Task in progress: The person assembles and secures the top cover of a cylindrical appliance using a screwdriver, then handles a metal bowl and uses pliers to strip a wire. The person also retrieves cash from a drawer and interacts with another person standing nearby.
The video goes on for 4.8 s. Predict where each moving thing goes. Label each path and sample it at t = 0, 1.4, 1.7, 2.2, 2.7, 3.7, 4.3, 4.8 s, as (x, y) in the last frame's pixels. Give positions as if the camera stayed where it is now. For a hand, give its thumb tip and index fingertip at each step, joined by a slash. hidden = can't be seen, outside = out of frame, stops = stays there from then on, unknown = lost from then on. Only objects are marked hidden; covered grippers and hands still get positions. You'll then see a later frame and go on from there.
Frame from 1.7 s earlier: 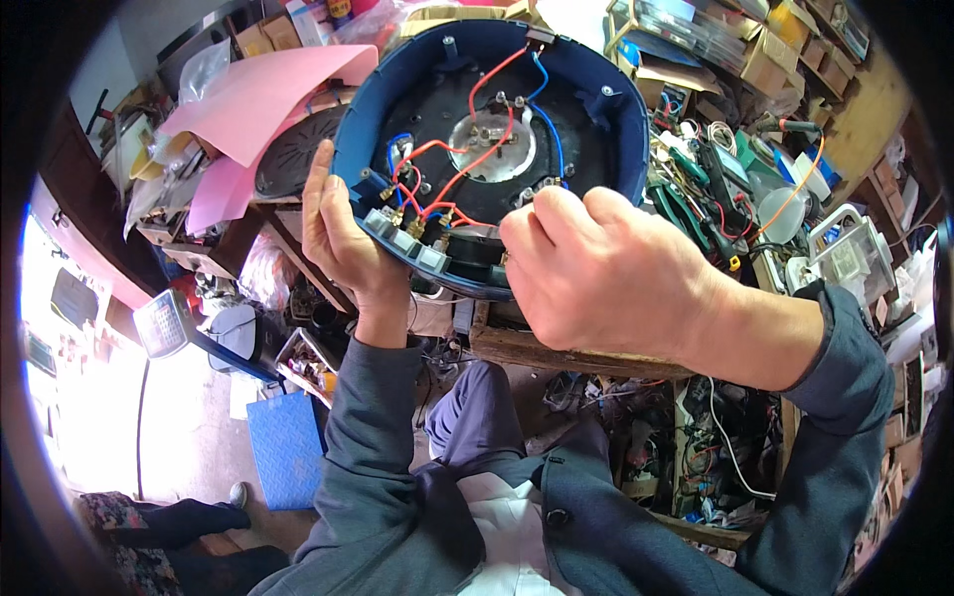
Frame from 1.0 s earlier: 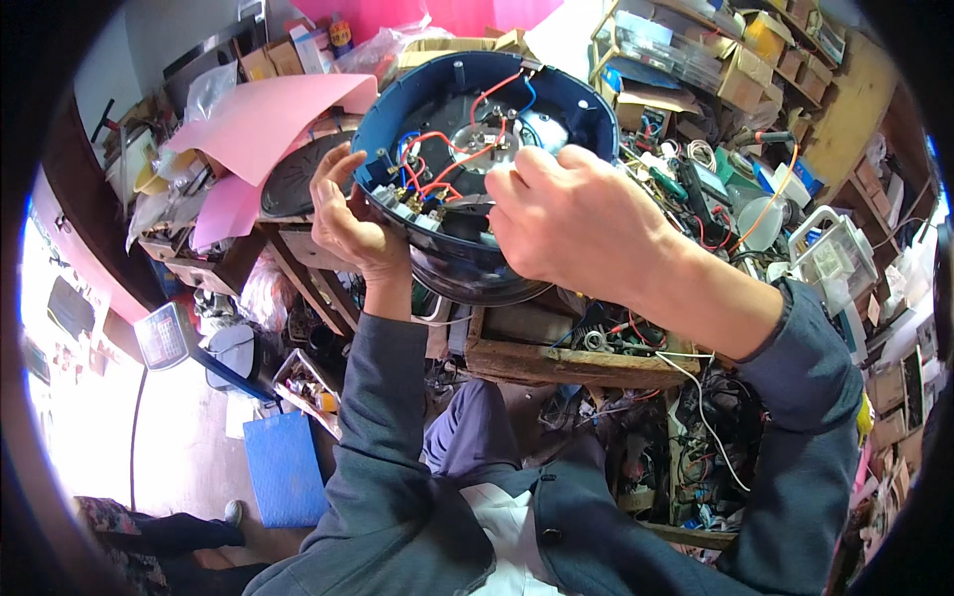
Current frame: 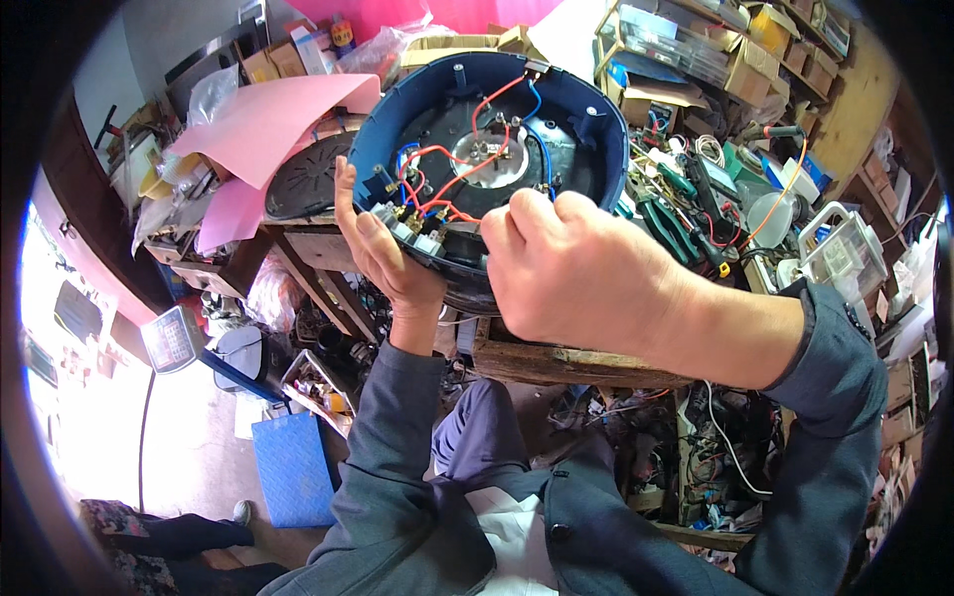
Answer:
left hand: (353, 217)/(350, 164) (359, 232)/(343, 177) (362, 225)/(343, 170) (359, 231)/(344, 175) (354, 236)/(341, 176) (366, 230)/(343, 177) stops
right hand: (543, 269)/(548, 255) (488, 197)/(508, 184) (457, 233)/(461, 212) (457, 239)/(454, 231) (450, 238)/(447, 237) (446, 244)/(450, 243) (449, 246)/(464, 246) (448, 249)/(462, 250)

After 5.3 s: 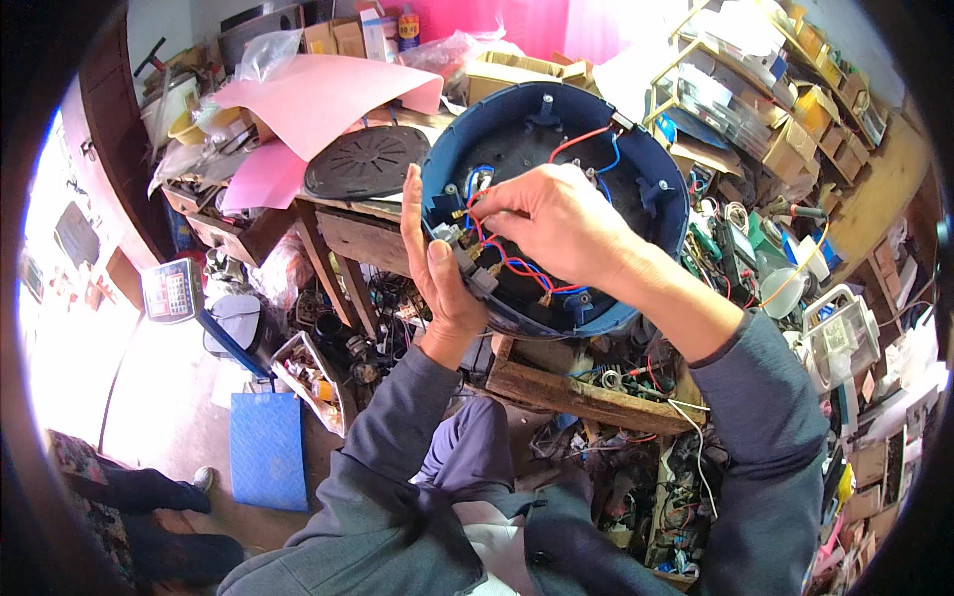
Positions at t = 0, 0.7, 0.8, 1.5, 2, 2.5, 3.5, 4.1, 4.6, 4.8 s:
right hand: (497, 223)/(481, 214) (489, 224)/(480, 222) (488, 218)/(483, 219) (486, 212)/(489, 216) (488, 211)/(490, 218) (485, 212)/(487, 218) (481, 220)/(471, 219) (474, 219)/(467, 215) (475, 192)/(485, 191) (468, 187)/(476, 183)

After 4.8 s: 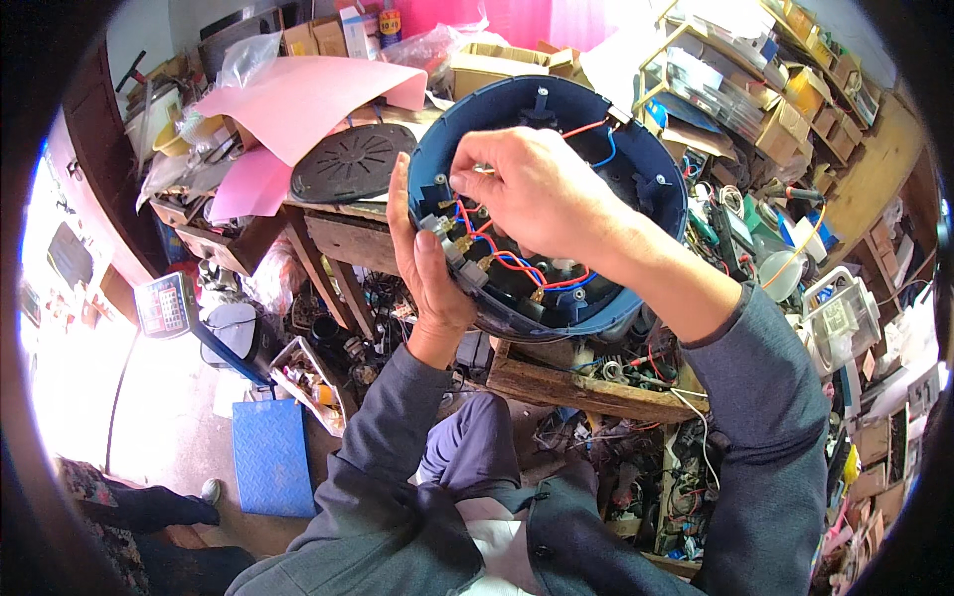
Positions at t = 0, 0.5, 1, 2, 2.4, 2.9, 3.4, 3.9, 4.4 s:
blue and steel electric cooker: (546, 209) (543, 207) (544, 207) (545, 206) (544, 206) (544, 210) (553, 202) (554, 202) (562, 185)
left hand: (428, 233)/(400, 164) (429, 226)/(396, 159) (427, 234)/(402, 159) (429, 233)/(400, 158) (431, 227)/(402, 153) (430, 232)/(402, 158) (409, 185)/(409, 137) (458, 141)/(438, 107) (503, 119)/(503, 102)
right hand: (455, 185)/(463, 179) (442, 196)/(448, 203) (454, 211)/(454, 213) (445, 212)/(454, 216) (454, 205)/(466, 213) (445, 215)/(454, 215) (526, 134)/(514, 124) (664, 178)/(652, 172) (663, 153)/(643, 156)

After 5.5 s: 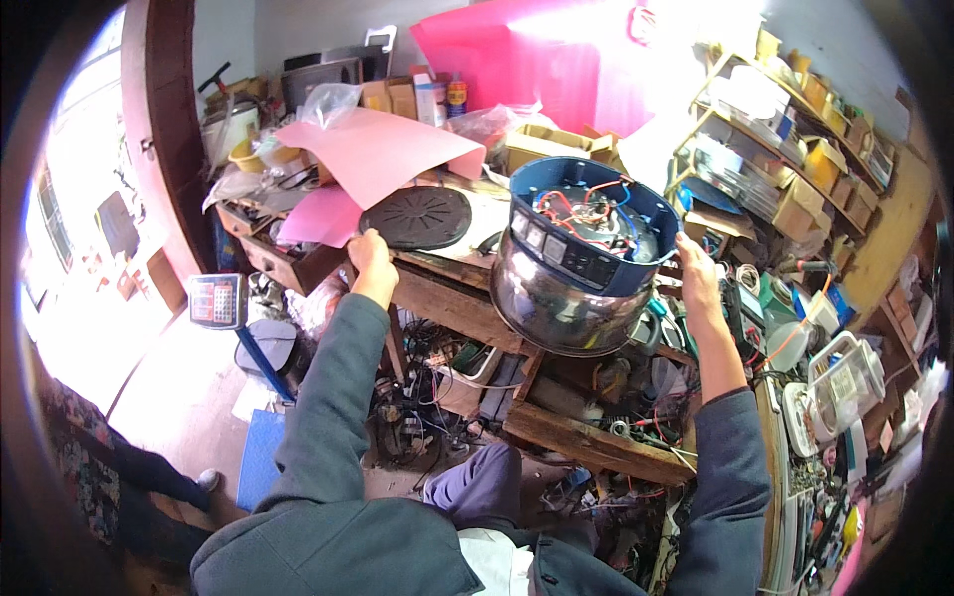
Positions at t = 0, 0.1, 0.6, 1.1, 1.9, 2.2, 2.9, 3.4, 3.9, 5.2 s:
round black vented cover: (416, 218) (416, 218) (412, 216) (408, 222) (439, 208) (545, 155) (620, 164) (633, 153) (632, 163) (601, 134)
left hand: (374, 227)/(373, 229) (381, 230)/(378, 235) (384, 228)/(378, 234) (368, 257)/(368, 250) (330, 240)/(338, 232) (436, 170)/(438, 168) (513, 165)/(513, 162) (483, 145)/(486, 147) (486, 143)/(490, 146) (431, 117)/(446, 124)
right hand: (681, 234)/(666, 235) (686, 235)/(670, 239) (684, 232)/(665, 240) (684, 232)/(667, 242) (685, 232)/(669, 240) (681, 234)/(672, 236) (680, 204)/(671, 200) (694, 205)/(678, 213) (690, 175)/(689, 161) (598, 198)/(588, 188)

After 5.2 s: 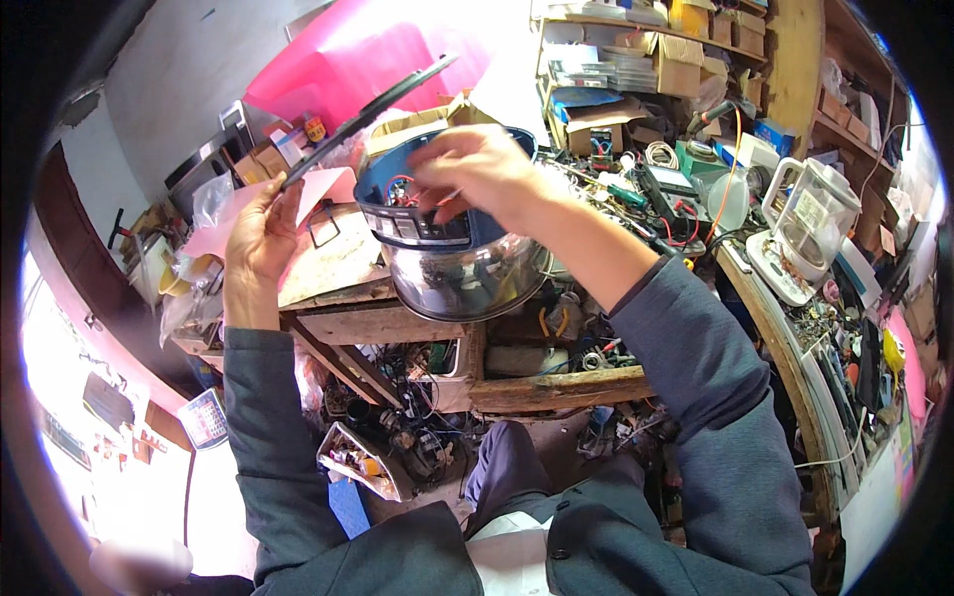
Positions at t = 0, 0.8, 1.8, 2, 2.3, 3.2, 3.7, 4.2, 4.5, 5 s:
round black vented cover: (367, 119) (430, 132) (444, 151) (446, 155) (448, 158) (448, 161) (445, 160) (455, 156) (451, 158) (445, 160)
left hand: (272, 179)/(288, 176) (350, 156)/(360, 157) (362, 174)/(353, 172) (364, 180)/(359, 180) (368, 181)/(364, 183) (350, 182)/(371, 175) (359, 184)/(369, 175) (360, 179)/(365, 173) (370, 182)/(363, 175) (359, 188)/(359, 174)
right hand: (419, 169)/(412, 165) (511, 108)/(523, 101) (525, 138)/(535, 122) (525, 140)/(535, 125) (527, 137)/(538, 122) (534, 146)/(538, 130) (534, 150)/(536, 132) (543, 135)/(543, 124) (537, 139)/(539, 126) (531, 135)/(528, 134)

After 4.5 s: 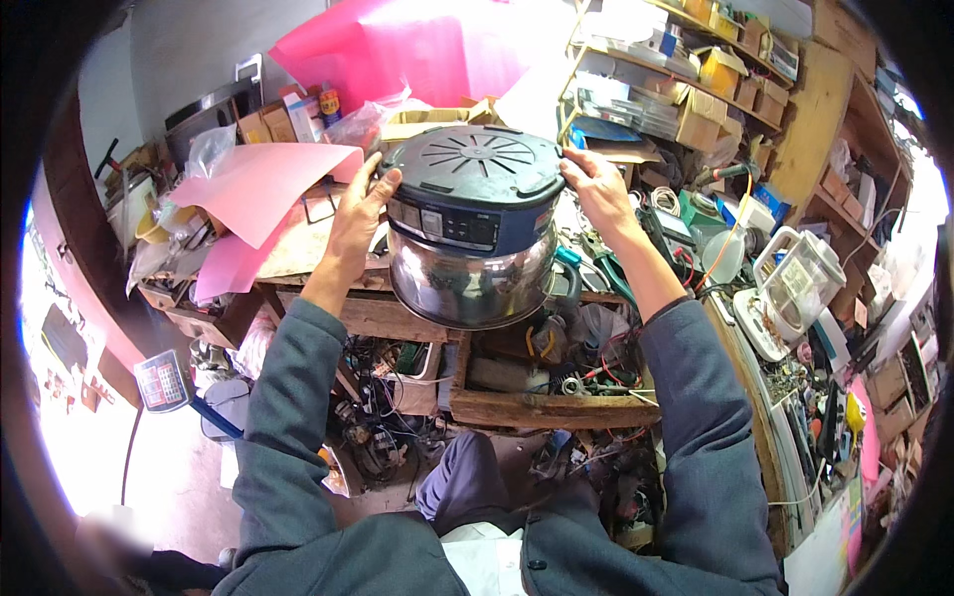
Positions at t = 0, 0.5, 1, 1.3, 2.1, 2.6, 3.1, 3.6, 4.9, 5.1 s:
round black vented cover: (474, 164) (468, 164) (468, 168) (474, 165) (477, 161) (466, 166) (468, 167) (460, 178) (447, 176) (449, 175)
teal-handled screwdriver: (568, 256) (568, 256) (568, 256) (568, 256) (609, 153) (525, 145) (511, 148) (485, 160) (489, 166) (496, 164)
left hand: (393, 169)/(379, 160) (379, 173)/(375, 159) (386, 180)/(384, 159) (405, 191)/(396, 170) (474, 214)/(479, 186) (481, 208)/(484, 187) (478, 196)/(479, 178) (478, 200)/(477, 182) (478, 232)/(490, 209) (479, 232)/(490, 212)
right hand: (559, 164)/(561, 152) (555, 158)/(549, 157) (547, 167)/(549, 158) (568, 211)/(571, 212) (605, 153)/(610, 157) (523, 144)/(532, 126) (515, 137)/(525, 119) (508, 147)/(514, 103) (487, 162)/(492, 121) (500, 164)/(497, 118)

